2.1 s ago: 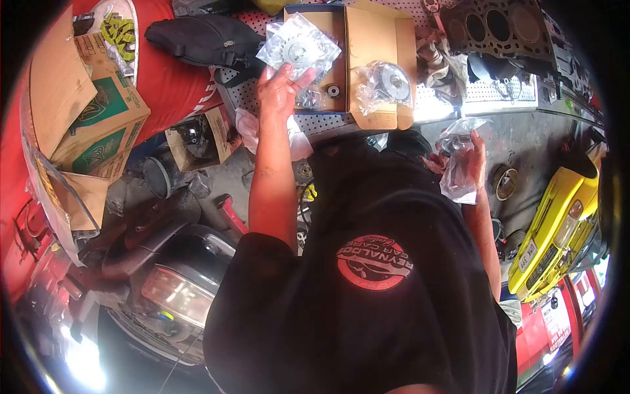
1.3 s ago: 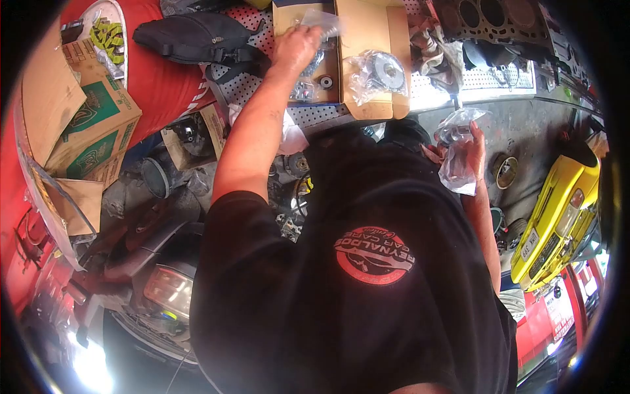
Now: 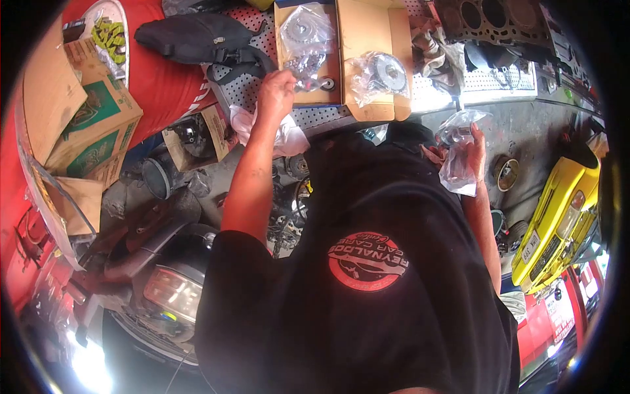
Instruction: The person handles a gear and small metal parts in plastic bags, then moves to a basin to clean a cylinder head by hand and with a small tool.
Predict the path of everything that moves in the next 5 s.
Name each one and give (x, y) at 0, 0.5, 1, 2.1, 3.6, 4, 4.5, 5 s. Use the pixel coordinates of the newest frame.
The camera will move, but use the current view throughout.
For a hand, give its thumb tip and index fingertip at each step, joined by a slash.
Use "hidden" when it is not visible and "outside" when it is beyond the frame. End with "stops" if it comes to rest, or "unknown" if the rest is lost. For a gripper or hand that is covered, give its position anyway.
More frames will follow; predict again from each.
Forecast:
metal tensioner in wide clear bag: (459, 130) (481, 124) (475, 114) (516, 101) (556, 121) (525, 73) (526, 78) (503, 91)
long narrow clear parts bag: (458, 172) (487, 160) (477, 155) (506, 144) (533, 168) (512, 152) (519, 178) (508, 185)
small metal part in small clear bag: (308, 82) (322, 88) (323, 98) (312, 94) (311, 80) (345, 89) (458, 137) hidden
left hand: (292, 85)/(294, 80) (309, 94)/(303, 96) (328, 107)/(319, 97) (317, 112)/(310, 98) (309, 90)/(303, 85) (412, 85)/(398, 60) (529, 92)/(527, 84) (504, 109)/(498, 65)
right hand: (474, 123)/(447, 125) (496, 112)/(474, 116) (490, 110)/(457, 113) (537, 109)/(507, 92) (551, 110)/(543, 108) (542, 96)/(526, 95) (537, 125)/(527, 90) (522, 125)/(510, 90)

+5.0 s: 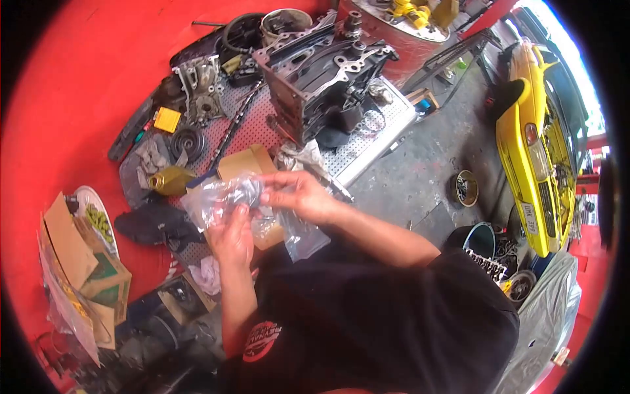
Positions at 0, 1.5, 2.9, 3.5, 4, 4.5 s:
metal tensioner in wide clear bag: (234, 197) (304, 161) (300, 129) (293, 144) (312, 138) (318, 132)
long narrow clear parts bag: (303, 236) (350, 190) (349, 179) (343, 196) (350, 197) (348, 194)
left hand: (241, 205)/(229, 184) (314, 174)/(305, 166) (296, 126)/(295, 116) (288, 146)/(289, 136) (284, 147)/(279, 136) (278, 186)/(278, 178)
right hand: (264, 199)/(255, 184) (327, 171)/(319, 150) (327, 139)/(324, 132) (314, 156)/(312, 142) (327, 153)/(323, 145) (329, 146)/(327, 147)

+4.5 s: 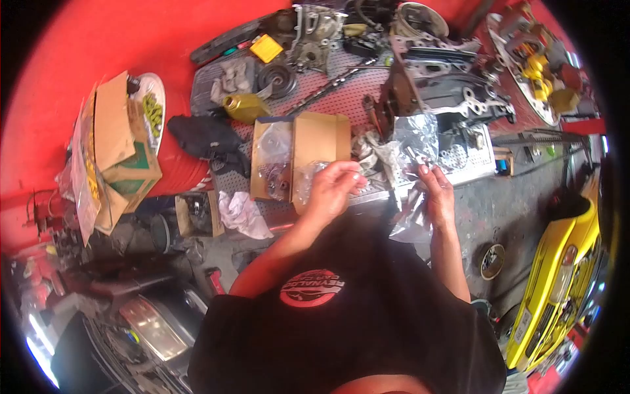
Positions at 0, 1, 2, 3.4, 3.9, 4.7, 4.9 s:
metal tensioner in wide clear bag: (417, 148) (365, 163) (355, 170) (271, 170) (258, 185) (253, 180) (251, 183)
long narrow clear parts bag: (411, 219) (391, 222) (391, 220) (385, 212) outside (364, 28) (367, 29)
left hand: (356, 175)/(358, 166) (363, 174)/(365, 168) (347, 173)/(353, 170) (266, 172)/(271, 171) (256, 195)/(260, 193) (249, 187)/(255, 185) (249, 189)/(253, 188)
right hand: (422, 167)/(416, 165) (377, 182)/(377, 176) (374, 189)/(374, 175) (377, 175)/(377, 177) outside (335, 24)/(343, 15) (337, 27)/(344, 20)

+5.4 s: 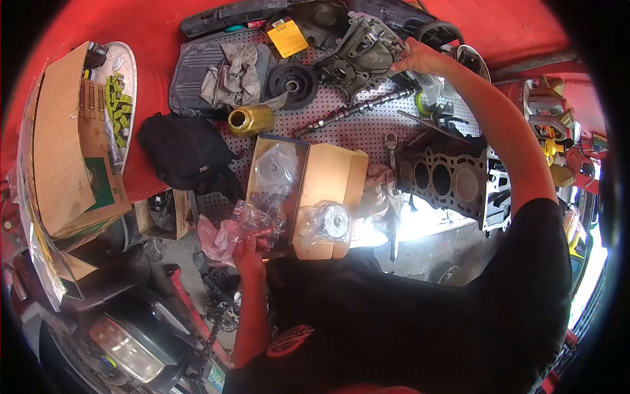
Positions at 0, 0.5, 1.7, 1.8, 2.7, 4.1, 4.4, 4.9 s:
metal tensioner in wide clear bag: (256, 223) (256, 223) (251, 229) (251, 226) (399, 99) (354, 68) (329, 59) (325, 90)
long narrow clear parts bag: (431, 89) (429, 98) (433, 99) (434, 97) (425, 96) (419, 91) stops
left hand: (249, 236)/(255, 234) (250, 237)/(254, 233) (251, 239)/(256, 239) (254, 238)/(259, 239) (413, 110)/(410, 112) (377, 73)/(368, 75) (356, 68)/(335, 60) (342, 98)/(324, 85)
right hand: (393, 69)/(403, 49) (391, 83)/(401, 50) (401, 92)/(395, 69) (404, 92)/(395, 71) (390, 72)/(389, 76) (395, 85)/(396, 85) (397, 86)/(394, 84) (396, 82)/(391, 81)

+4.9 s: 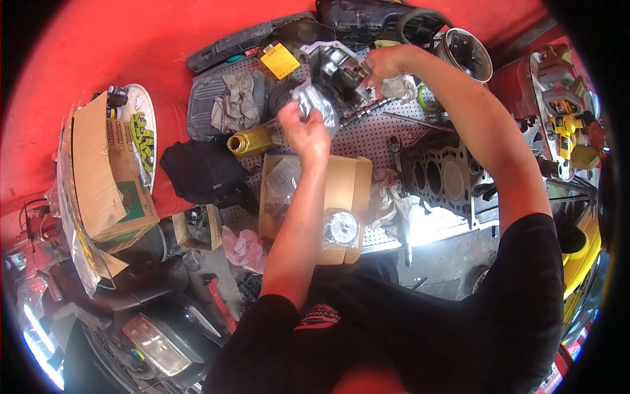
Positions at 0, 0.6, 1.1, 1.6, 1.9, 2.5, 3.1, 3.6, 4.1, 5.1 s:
thick round silver cam gear in clear bag: (342, 227) (342, 227) (342, 227) (342, 227) (342, 227) (342, 227) (342, 227) (342, 229) (288, 202) (338, 209)
metal tensioner in wide clear bag: (314, 104) (314, 192) (295, 206) (287, 225) (287, 214) stops
long narrow clear parts bag: (399, 88) (410, 74) (414, 75) (419, 71) (438, 74) (429, 165) (392, 280) (390, 289) (405, 289) (408, 294)
left hand: (315, 112)/(296, 104) (312, 201)/(301, 190) (293, 215)/(281, 206) (276, 228)/(267, 222) (278, 225)/(262, 215) (317, 252)/(306, 242) (322, 249)/(306, 234) (340, 240)/(339, 226) (290, 217)/(288, 207) (345, 225)/(347, 211)
right hand: (373, 84)/(370, 84) (391, 56)/(390, 56) (393, 51)/(394, 54) (402, 57)/(392, 52) (404, 49)/(404, 43) (324, 239)/(330, 216) (406, 271)/(409, 257) (407, 286)/(407, 274) (420, 288)/(422, 277) (418, 292)/(420, 285)

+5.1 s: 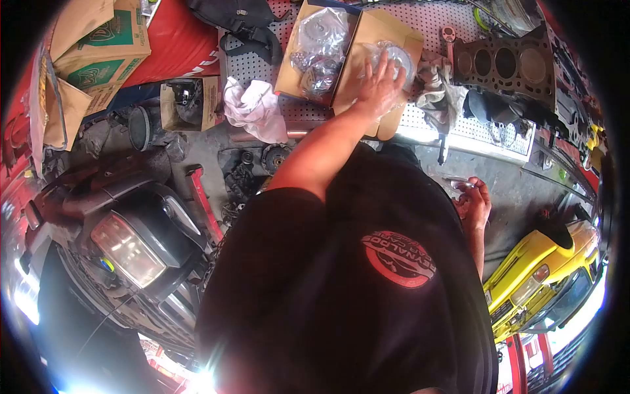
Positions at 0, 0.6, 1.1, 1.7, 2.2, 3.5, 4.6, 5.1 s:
long narrow clear parts bag: (457, 187) (459, 180) (429, 160) (415, 162) (423, 163) (430, 156) (420, 146) (425, 144)
small metal part in small clear bag: hidden hidden hidden (319, 72) (308, 75) (340, 74) (338, 99) (335, 100)
small dark chain guide in clear bag: hidden (365, 101) (448, 132) (440, 134) (447, 138) (456, 134) (452, 128) (455, 127)
left hand: (395, 86)/(400, 70) (385, 107)/(384, 96) (441, 137)/(441, 134) (323, 84)/(309, 64) (293, 77)/(311, 59) (339, 88)/(345, 56) (337, 106)/(338, 91) (334, 107)/(333, 94)
right hand: (469, 186)/(471, 179) (472, 182)/(473, 174) (456, 139)/(445, 139) (446, 143)/(440, 148) (455, 145)/(449, 152) (461, 144)/(452, 148) (452, 138)/(447, 144) (452, 141)/(449, 143)

